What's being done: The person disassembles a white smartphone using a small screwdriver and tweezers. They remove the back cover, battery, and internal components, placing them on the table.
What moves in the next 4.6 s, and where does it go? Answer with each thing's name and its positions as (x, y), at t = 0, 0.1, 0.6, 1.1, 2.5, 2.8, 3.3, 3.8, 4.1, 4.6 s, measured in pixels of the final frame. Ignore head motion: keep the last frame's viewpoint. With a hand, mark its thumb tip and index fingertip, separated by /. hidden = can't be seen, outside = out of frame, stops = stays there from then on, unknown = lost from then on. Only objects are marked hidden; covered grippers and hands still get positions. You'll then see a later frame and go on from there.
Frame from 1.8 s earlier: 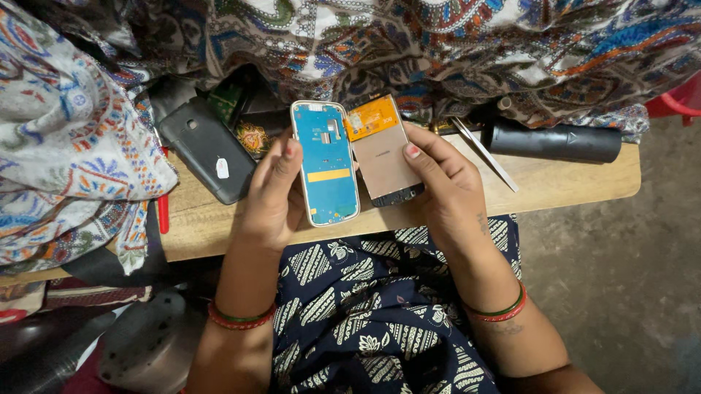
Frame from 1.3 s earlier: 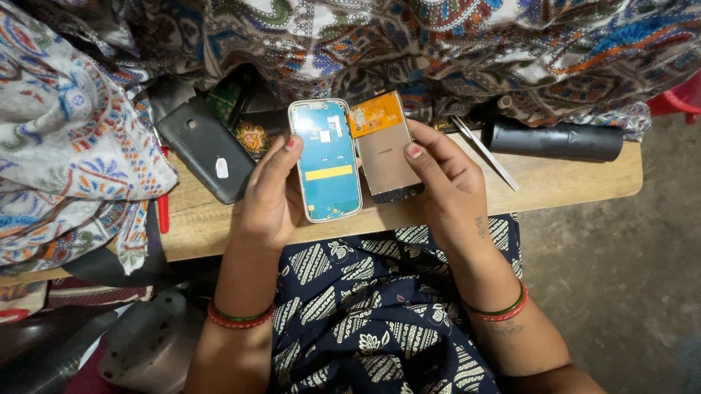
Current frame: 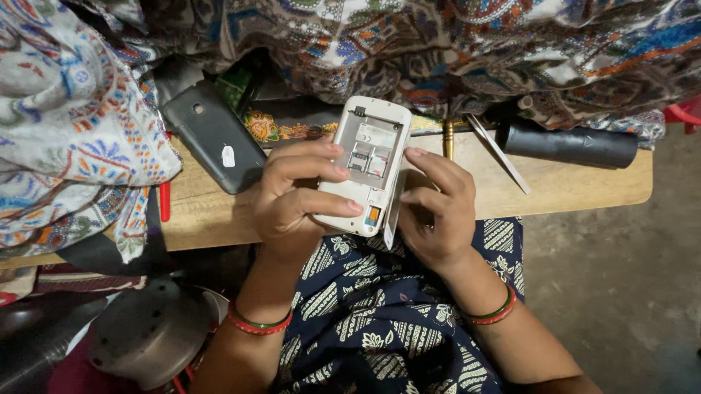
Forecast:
white phone housing frame: (365, 165) (364, 166) (367, 163) (377, 162) (386, 152) (385, 150) (380, 150) (382, 194) (383, 194) (388, 189)
phone display panel with orange flex circuit: (395, 202) (393, 203) (397, 196) (408, 146) (406, 132) (406, 130) (393, 127) hidden hidden hidden
left hand: (368, 207)/(355, 208) (370, 209)/(355, 209) (370, 204)/(369, 202) (399, 199)/(416, 194) (409, 225)/(440, 168) (409, 218)/(435, 165) (410, 223)/(426, 163) (407, 228)/(387, 159) stops
right hand: (398, 192)/(412, 193) (392, 192)/(413, 185) (388, 198)/(408, 157) (427, 210)/(427, 165) (433, 202)/(431, 159) (435, 198)/(431, 160) (434, 194)/(424, 157) (421, 195)/(417, 169) (423, 198)/(427, 175) (424, 190)/(433, 174)

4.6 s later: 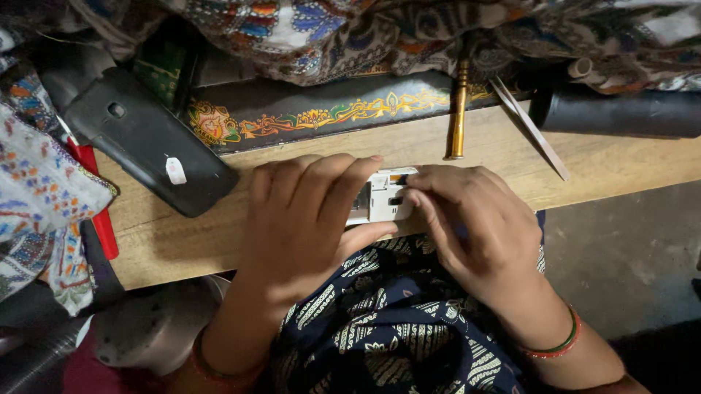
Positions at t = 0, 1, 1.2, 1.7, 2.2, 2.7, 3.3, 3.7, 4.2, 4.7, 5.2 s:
white phone housing frame: (370, 197) (358, 197) (357, 198) (361, 197) (372, 205) (353, 198) (346, 195) (275, 188) (233, 177) (147, 213) (139, 209)
phone display panel with orange flex circuit: hidden hidden hidden hidden hidden hidden (400, 174) (364, 174) (375, 151) (258, 141) (218, 126)
blue phone circuit board with metal shield: hidden hidden hidden hidden hidden hidden hidden (277, 191) (234, 180) (147, 214) (139, 210)
left hand: (394, 234)/(370, 157) (382, 237)/(360, 146) (384, 234)/(358, 147) (384, 234)/(362, 155) (404, 240)/(373, 170) (381, 240)/(348, 159) (377, 216)/(341, 155) (227, 218)/(285, 137) (145, 170)/(261, 132) (61, 238)/(121, 170) (54, 230)/(109, 171)
right hand: (414, 196)/(425, 181) (415, 182)/(385, 138) (402, 202)/(391, 144) (423, 177)/(398, 138) (439, 168)/(413, 138) (358, 237)/(356, 138) (377, 201)/(381, 150) (387, 175)/(385, 133) (401, 155)/(429, 89) (318, 130)/(326, 80) (281, 128)/(279, 95)

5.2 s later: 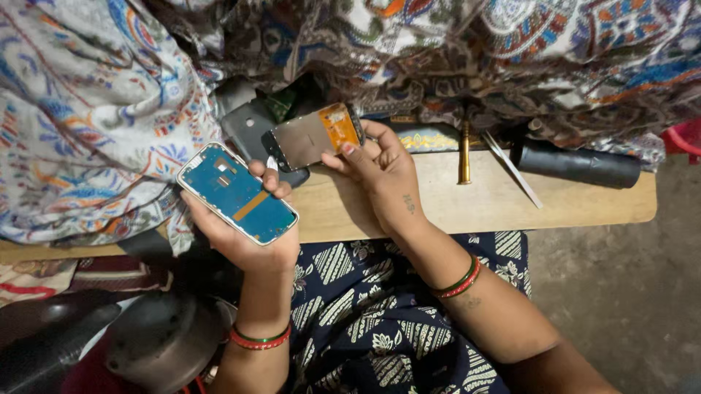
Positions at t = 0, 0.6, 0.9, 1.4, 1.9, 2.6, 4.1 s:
white phone housing frame: (238, 194) (241, 190) (239, 188) (239, 190) (238, 189) (339, 180) (399, 169)
phone display panel with orange flex circuit: (313, 137) (311, 143) (309, 161) (317, 147) (290, 127) (294, 140) (294, 140)
blue phone circuit board with metal shield: (238, 195) (241, 191) (239, 190) (239, 191) (238, 190) (339, 183) (400, 171)
left hand: (181, 198)/(228, 163) (184, 194)/(233, 158) (183, 192)/(234, 158) (182, 191)/(231, 159) (182, 195)/(230, 159) (294, 170)/(344, 152) (363, 147)/(373, 145)
right hand: (350, 147)/(350, 127) (347, 155)/(349, 141) (356, 169)/(361, 165) (360, 161)/(368, 152) (330, 142)/(338, 117) (399, 170)/(391, 150) (428, 161)/(414, 147)

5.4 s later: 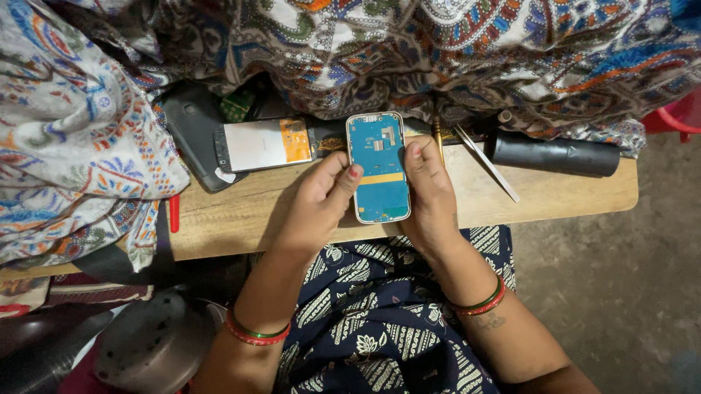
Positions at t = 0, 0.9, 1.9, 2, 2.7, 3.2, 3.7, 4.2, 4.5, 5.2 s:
white phone housing frame: (378, 167) (385, 163) (370, 159) (339, 150) (346, 152) (346, 160) (229, 142) (221, 140) (238, 157) (190, 133)
phone display panel with orange flex circuit: (264, 144) (264, 144) (264, 144) (264, 144) (264, 144) (264, 144) (264, 144) (264, 144) (264, 144) (250, 140)
blue phone circuit board with metal shield: (378, 169) (384, 164) (375, 165) (366, 167) (421, 154) (404, 162) (389, 171) (382, 177) stops
left hand: (359, 166)/(372, 172) (355, 170)/(361, 162) (357, 175)/(354, 166) (351, 180)/(343, 151) (342, 165)/(346, 155) (338, 171)/(345, 161) (222, 165)/(241, 148) (182, 142)/(181, 139) (193, 148)/(175, 133) (270, 156)/(245, 135)
right hand: (417, 144)/(400, 152) (372, 182)/(377, 153) (364, 205)/(375, 141) (357, 216)/(384, 141) (433, 169)/(418, 155) (414, 186)/(423, 147) (407, 205)/(414, 152) (403, 208)/(407, 153) stops

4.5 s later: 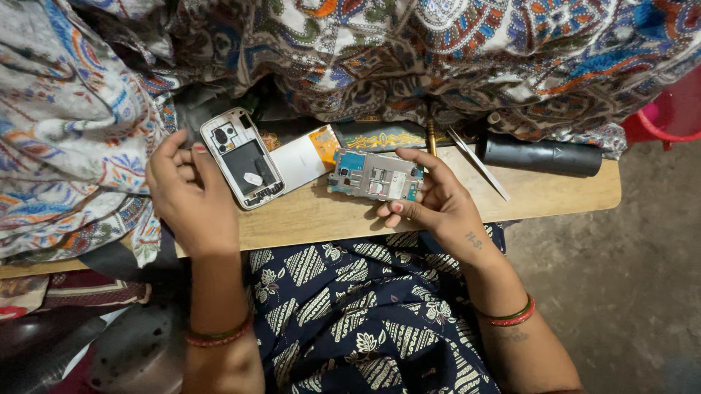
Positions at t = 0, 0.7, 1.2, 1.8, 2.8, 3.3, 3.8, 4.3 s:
white phone housing frame: (241, 159) (197, 135) (216, 155) (204, 143) (219, 169) stops
phone display panel with orange flex circuit: (298, 160) (256, 139) (273, 145) (260, 136) (259, 148) stops
blue phone circuit board with metal shield: (377, 176) (378, 177) (377, 179) (376, 180) (362, 202) (355, 212) (358, 208) (359, 207)
left hand: (199, 150)/(182, 135) (272, 157)/(249, 137) (289, 163)/(285, 153) (282, 158)/(272, 146) (331, 211)/(338, 198) (321, 213)/(318, 220) (323, 212)/(322, 213) (325, 206)/(318, 215)
right hand: (398, 204)/(400, 153) (400, 206)/(402, 154) (400, 204)/(400, 153) (396, 206)/(396, 156) (395, 204)/(392, 194) (404, 209)/(403, 212) (406, 210)/(409, 210) (408, 211)/(418, 209)

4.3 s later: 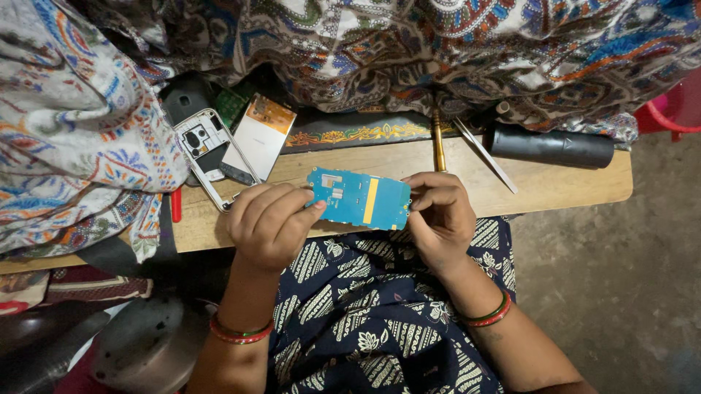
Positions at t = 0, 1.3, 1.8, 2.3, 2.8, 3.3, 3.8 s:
blue phone circuit board with metal shield: (359, 199) (372, 157) (375, 161) (379, 155) stops
left hand: (325, 197)/(317, 207) (339, 173)/(340, 164) (366, 175)/(340, 123) (370, 186)/(349, 110) (378, 187)/(352, 105) (377, 183)/(362, 118) (378, 186)/(360, 127)
right hand: (410, 204)/(421, 201) (403, 173)/(404, 147) (412, 163)/(412, 153) (418, 153)/(421, 136) (422, 149)/(419, 132) (419, 151)/(419, 125) (411, 149)/(417, 121)

